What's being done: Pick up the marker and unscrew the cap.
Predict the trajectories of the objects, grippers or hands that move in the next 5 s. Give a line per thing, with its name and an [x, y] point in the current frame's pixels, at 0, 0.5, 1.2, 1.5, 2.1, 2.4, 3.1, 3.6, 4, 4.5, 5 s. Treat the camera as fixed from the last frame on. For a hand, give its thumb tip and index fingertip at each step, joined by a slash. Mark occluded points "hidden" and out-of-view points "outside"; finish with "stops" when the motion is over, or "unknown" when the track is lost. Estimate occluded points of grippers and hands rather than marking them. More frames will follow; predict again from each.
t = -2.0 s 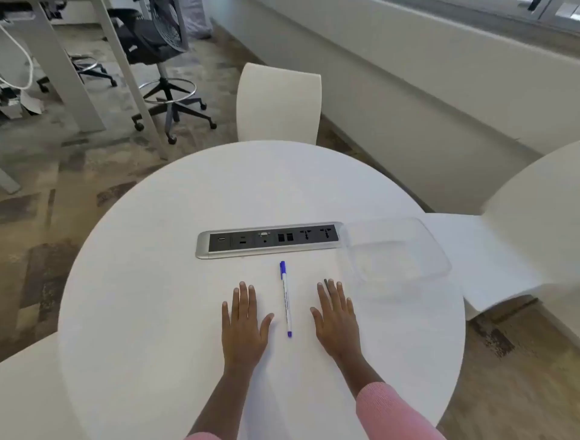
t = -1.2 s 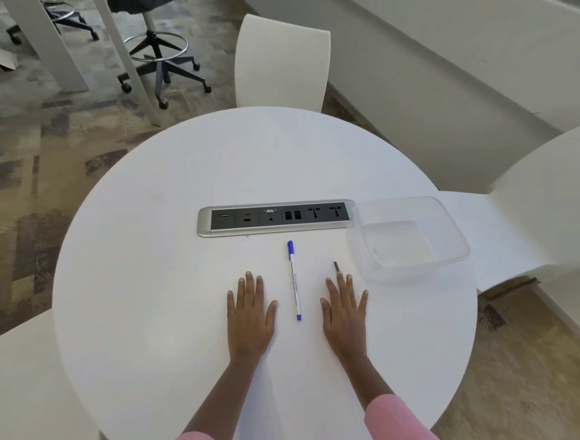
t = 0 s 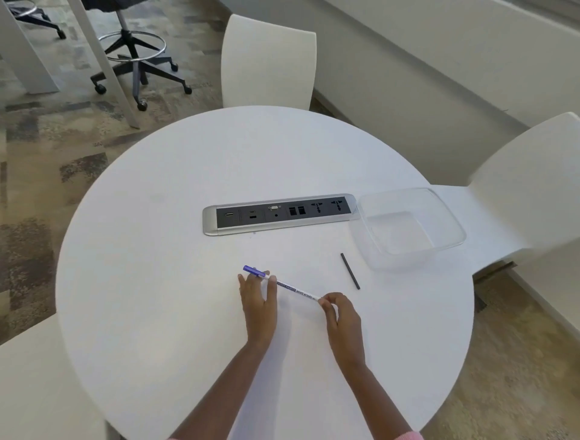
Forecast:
white marker with blue cap: [285, 286] [281, 292] [279, 287] [282, 282] [287, 280] [284, 280] [278, 274] [280, 279] [279, 274] [279, 279] [278, 279]
left hand: [271, 279]/[270, 273] [291, 288]/[295, 283] [289, 281]/[293, 281] [295, 280]/[299, 282] [298, 275]/[302, 277] [294, 275]/[299, 272] [302, 278]/[306, 283] [301, 279]/[307, 279] [304, 278]/[309, 283] [300, 277]/[306, 277] [302, 280]/[308, 285]
right hand: [322, 299]/[319, 304] [328, 305]/[321, 297] [331, 302]/[329, 301] [333, 296]/[326, 301] [331, 293]/[327, 307] [328, 297]/[334, 300] [320, 292]/[326, 311] [325, 299]/[325, 301] [325, 296]/[325, 313] [324, 294]/[325, 295] [323, 297]/[326, 312]

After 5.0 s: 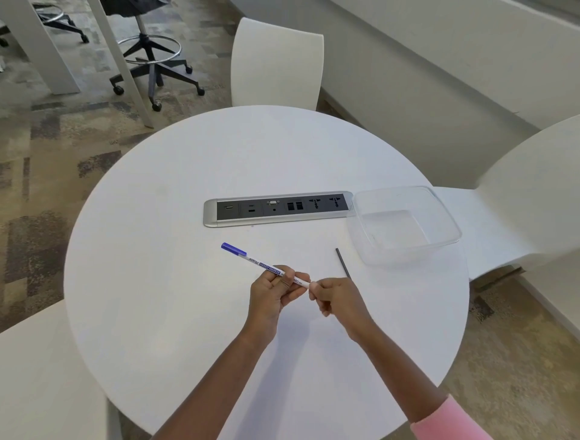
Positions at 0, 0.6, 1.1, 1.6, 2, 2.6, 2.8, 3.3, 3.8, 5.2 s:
white marker with blue cap: [268, 268] [271, 268] [273, 266] [274, 266] [277, 265] [276, 261] [274, 259] [270, 260] [272, 257] [268, 252]
left hand: [291, 268]/[296, 273] [295, 270]/[301, 271] [298, 272]/[300, 280] [299, 271]/[304, 274] [301, 271]/[302, 279] [299, 265]/[304, 269] [299, 265]/[302, 271] [293, 262]/[298, 266] [295, 260]/[300, 265] [290, 254]/[294, 259]
right hand: [311, 286]/[312, 299] [317, 287]/[323, 294] [313, 288]/[313, 305] [315, 284]/[318, 289] [316, 282]/[318, 303] [318, 286]/[323, 293] [316, 283]/[315, 301] [313, 280]/[313, 283] [315, 277]/[318, 295] [311, 266]/[307, 280]

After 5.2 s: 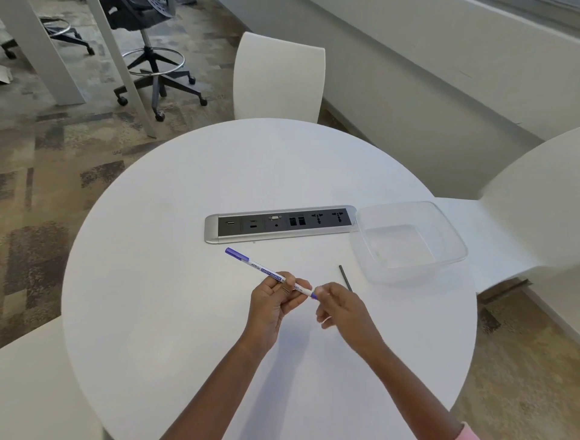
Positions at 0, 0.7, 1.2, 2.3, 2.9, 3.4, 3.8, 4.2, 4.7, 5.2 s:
right hand: [315, 288]/[310, 303] [318, 291]/[310, 311] [319, 296]/[312, 309] [320, 289]/[314, 309] [320, 294]/[315, 305] [311, 298]/[314, 300] [321, 294]/[315, 310] [323, 286]/[314, 309] [320, 300]/[321, 301] [322, 290]/[324, 317]

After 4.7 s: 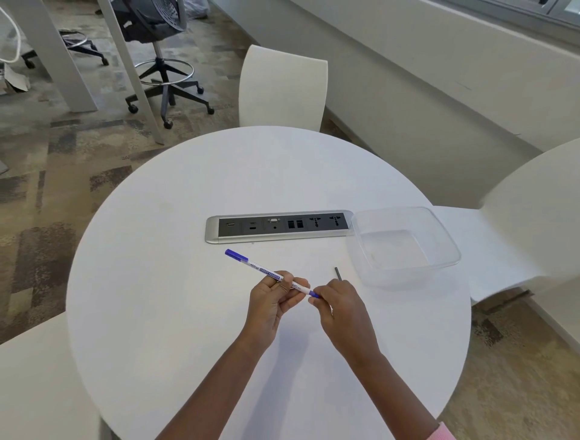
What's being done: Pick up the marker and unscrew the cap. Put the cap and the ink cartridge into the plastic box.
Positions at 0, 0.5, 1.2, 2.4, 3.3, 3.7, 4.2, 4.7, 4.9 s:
white marker with blue cap: [269, 273] [269, 275] [266, 281] [263, 274] [254, 264] [246, 271] [241, 278] [245, 279] [262, 281]
small blue end cap: [314, 294] [315, 299] hidden [300, 298] [301, 288] [304, 290] [319, 304] [314, 298] [309, 292]
left hand: [288, 274]/[295, 277] [290, 277]/[296, 281] [288, 281]/[295, 286] [284, 276]/[290, 281] [275, 264]/[280, 267] [266, 271]/[272, 272] [261, 277]/[266, 278] [264, 280]/[271, 281] [272, 281]/[280, 290]
right hand: [313, 297]/[314, 299] [315, 288]/[315, 313] [316, 298]/[308, 314] [307, 289]/[308, 307] [317, 283]/[315, 308] [320, 295]/[309, 307] [332, 314]/[327, 307] [326, 309]/[325, 300] [316, 295]/[310, 300]

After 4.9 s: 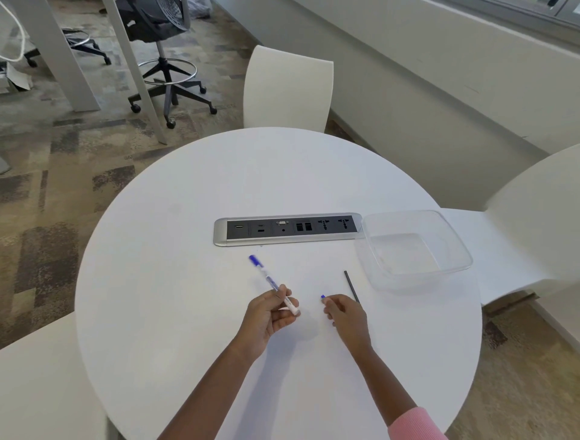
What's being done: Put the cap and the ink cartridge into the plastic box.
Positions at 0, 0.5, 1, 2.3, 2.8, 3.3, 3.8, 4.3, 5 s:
white marker with blue cap: [275, 286] [324, 287] [321, 285] [332, 262] [325, 264] [295, 302] [294, 312] stops
dark blue ink cartridge: hidden hidden hidden [304, 284] [320, 298] [320, 298] [300, 295] [308, 300] [400, 245]
left hand: [285, 285]/[293, 295] [308, 301]/[309, 311] [272, 293]/[260, 286] [268, 300]/[259, 284] [267, 301]/[258, 284] [266, 301]/[258, 279] [266, 302]/[258, 279] [266, 300]/[257, 282] [270, 290]/[258, 290]
right hand: [327, 300]/[322, 305] [311, 287]/[308, 294] [320, 283]/[317, 282] [322, 265]/[319, 267] [317, 266]/[317, 270] [294, 307]/[300, 303] [302, 302]/[304, 302] [323, 308]/[316, 306] [401, 250]/[396, 249]

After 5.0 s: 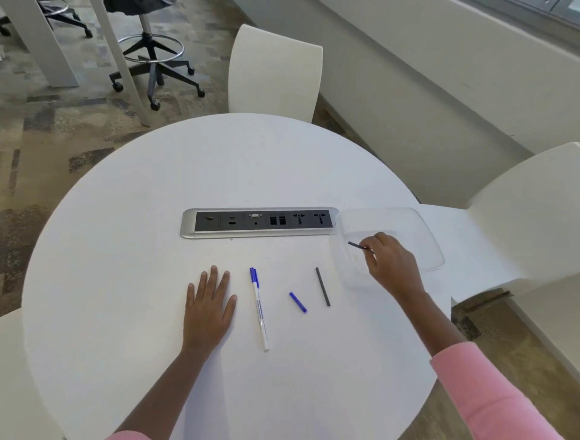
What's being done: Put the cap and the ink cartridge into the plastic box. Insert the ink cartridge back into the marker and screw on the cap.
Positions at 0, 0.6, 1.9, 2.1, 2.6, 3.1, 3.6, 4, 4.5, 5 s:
white marker with blue cap: [259, 308] [259, 308] [259, 308] [259, 308] [258, 307] [255, 290] [241, 282] [239, 281] [232, 278] [230, 277]
dark blue ink cartridge: [362, 247] [372, 253] [373, 261] stops
black ink cartridge: [323, 287] [323, 287] [323, 287] [323, 287] [323, 287] [323, 287] [323, 287] [320, 283] [292, 281] [285, 285]
left hand: [233, 287]/[225, 285] [234, 298]/[225, 287] [229, 300]/[224, 285] [227, 301]/[224, 285] [227, 299]/[222, 274] [249, 290]/[260, 293] [245, 281]/[249, 282] [243, 279]/[249, 281] [237, 276]/[242, 277] [235, 275]/[240, 276]
right hand: [371, 249]/[367, 248] [376, 248]/[368, 251] [301, 283]/[295, 284] [273, 304]/[276, 304] [268, 319]/[270, 317] [267, 298]/[266, 297] [320, 291]/[319, 287] [334, 298]/[331, 299] [311, 294]/[301, 293] [302, 294]/[293, 294]

